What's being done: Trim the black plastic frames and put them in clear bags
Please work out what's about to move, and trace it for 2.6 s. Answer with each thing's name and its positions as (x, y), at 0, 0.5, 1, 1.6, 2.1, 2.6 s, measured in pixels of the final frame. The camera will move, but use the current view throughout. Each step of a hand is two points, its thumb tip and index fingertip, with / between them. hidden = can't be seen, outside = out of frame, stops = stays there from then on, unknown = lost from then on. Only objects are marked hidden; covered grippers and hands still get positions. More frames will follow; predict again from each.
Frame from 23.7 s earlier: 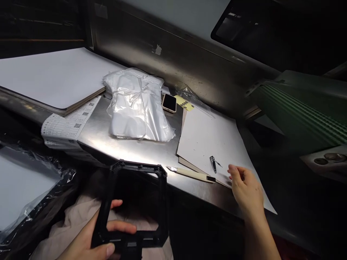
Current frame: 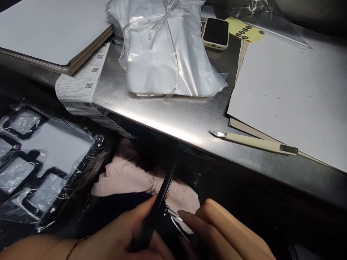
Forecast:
black plastic frame: (156, 208) (171, 181) (138, 206) (138, 222) (165, 220) (165, 217)
metal nail clipper: hidden (213, 194) (231, 158) (248, 124) stops
cream-handled craft knife: (253, 142) (253, 142) (253, 142) (249, 143) (243, 180) (213, 204)
left hand: outside/(175, 207) (158, 195)/(177, 180) (143, 158)/(152, 151) (171, 158)/(164, 177) (166, 173)/(167, 190) (155, 187)/(172, 173)

